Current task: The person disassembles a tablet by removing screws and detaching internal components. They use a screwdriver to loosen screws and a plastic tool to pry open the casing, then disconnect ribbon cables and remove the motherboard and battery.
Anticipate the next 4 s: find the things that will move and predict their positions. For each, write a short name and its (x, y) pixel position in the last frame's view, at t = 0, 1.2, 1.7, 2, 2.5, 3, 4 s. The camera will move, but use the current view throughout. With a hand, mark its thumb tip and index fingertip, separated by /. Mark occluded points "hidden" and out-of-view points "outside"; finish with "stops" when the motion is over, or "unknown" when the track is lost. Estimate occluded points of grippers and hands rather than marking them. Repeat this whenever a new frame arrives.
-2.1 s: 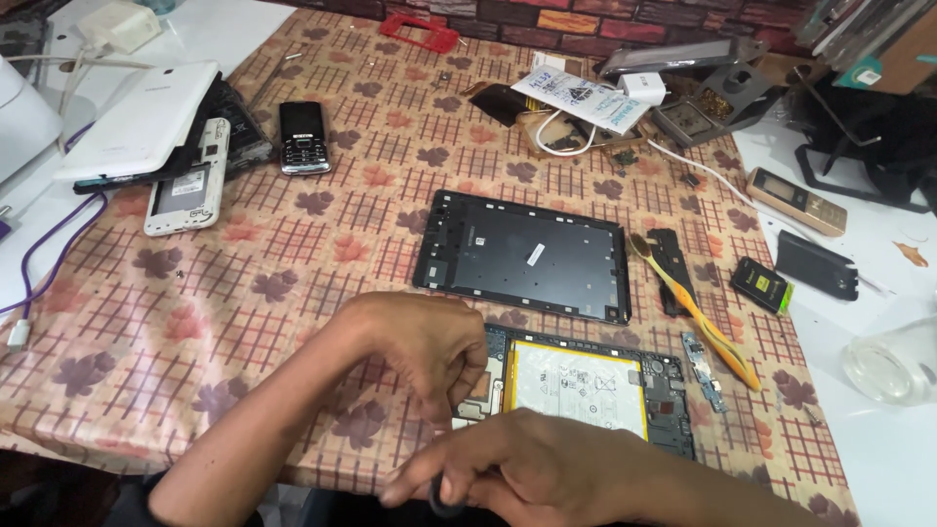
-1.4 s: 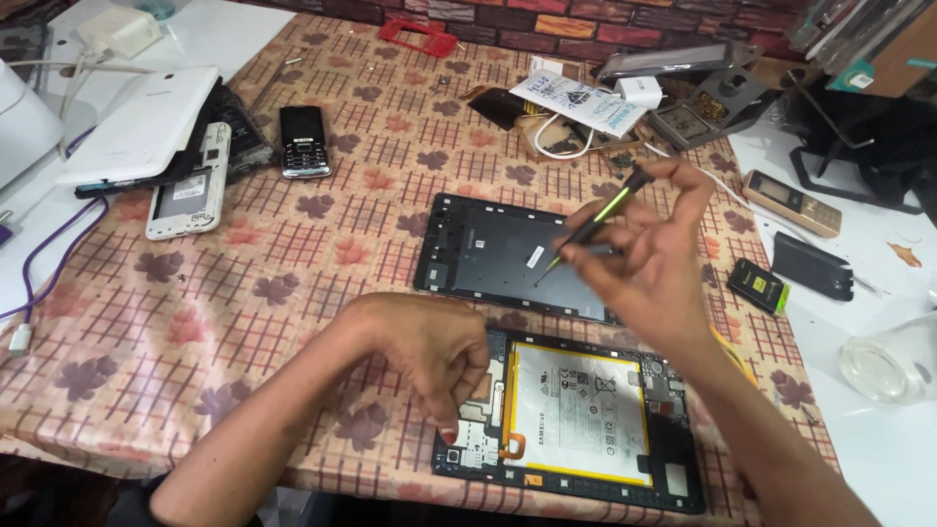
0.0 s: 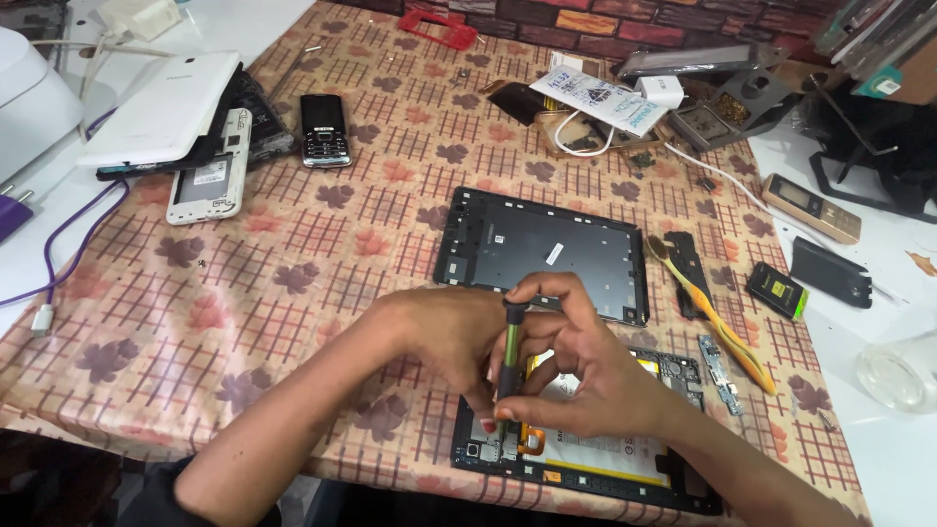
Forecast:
black and green screwdriver: (509, 366) (500, 376) (497, 386) (499, 403) (506, 399) (505, 436) (520, 412)
left hand: (480, 427)/(489, 394) (473, 423)/(492, 389) (469, 457)/(492, 409) (467, 460)/(487, 416) (470, 463)/(488, 423) (462, 443)/(469, 411) (537, 293)/(516, 273)
right hand: (507, 406)/(513, 299) (497, 420)/(505, 310) (496, 429)/(504, 324) (500, 449)/(504, 358) (507, 444)/(521, 350) (524, 458)/(515, 416) (504, 455)/(525, 390)

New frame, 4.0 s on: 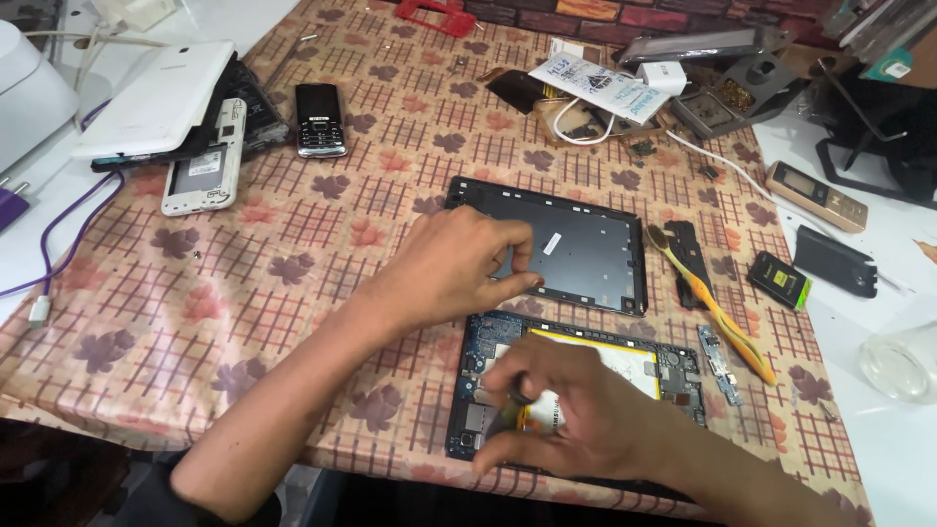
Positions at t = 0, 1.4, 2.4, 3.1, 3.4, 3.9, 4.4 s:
black and green screwdriver: (512, 405) (600, 203) (778, 262) (732, 323) (756, 326) (691, 324) (690, 325)
small blue circuit board: (719, 365) (719, 365) (719, 365) (722, 374) (733, 387) (685, 399) (687, 412)
left hand: (532, 285)/(511, 265) (475, 251)/(501, 244) (581, 437)/(525, 389) (702, 383)/(696, 368) (685, 399)/(675, 385) (656, 404)/(677, 394) (671, 420)/(673, 407)
right hand: (496, 448)/(516, 383) (593, 223)/(652, 163) (764, 280)/(729, 267) (728, 377)/(710, 314) (723, 371)/(706, 340) (693, 373)/(677, 351) (690, 373)/(679, 345)

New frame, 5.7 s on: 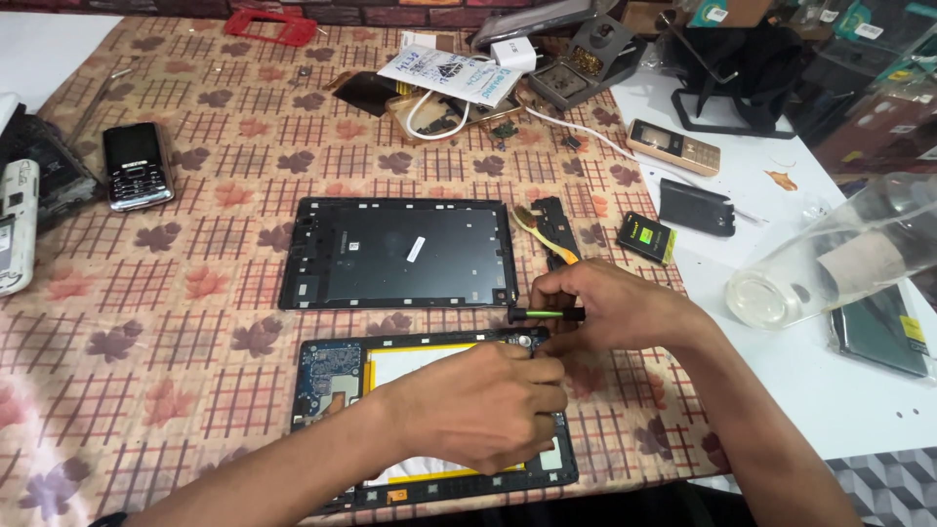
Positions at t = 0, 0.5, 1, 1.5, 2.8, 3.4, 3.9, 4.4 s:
black and green screwdriver: (553, 315) (558, 319) (554, 321) (569, 290) (608, 238) (586, 245) stops
small blue circuit board: (539, 346) (545, 368) (551, 391) (553, 393) (549, 379) stops
yellow toothbrush: (565, 256) (565, 256) (565, 256) (565, 256) (585, 278) (575, 288) stops
left hand: (533, 447)/(502, 432) (531, 439)/(523, 431) (522, 400)/(524, 391) (538, 444)/(516, 411) (522, 353)/(525, 340) (518, 400)/(526, 393) (519, 400)/(501, 392) (511, 390)/(522, 390)
right hand: (550, 354)/(543, 333) (554, 352)/(547, 335) (554, 354)/(546, 338) (558, 318)/(543, 311) (577, 253)/(599, 236) (561, 257)/(573, 225) stops

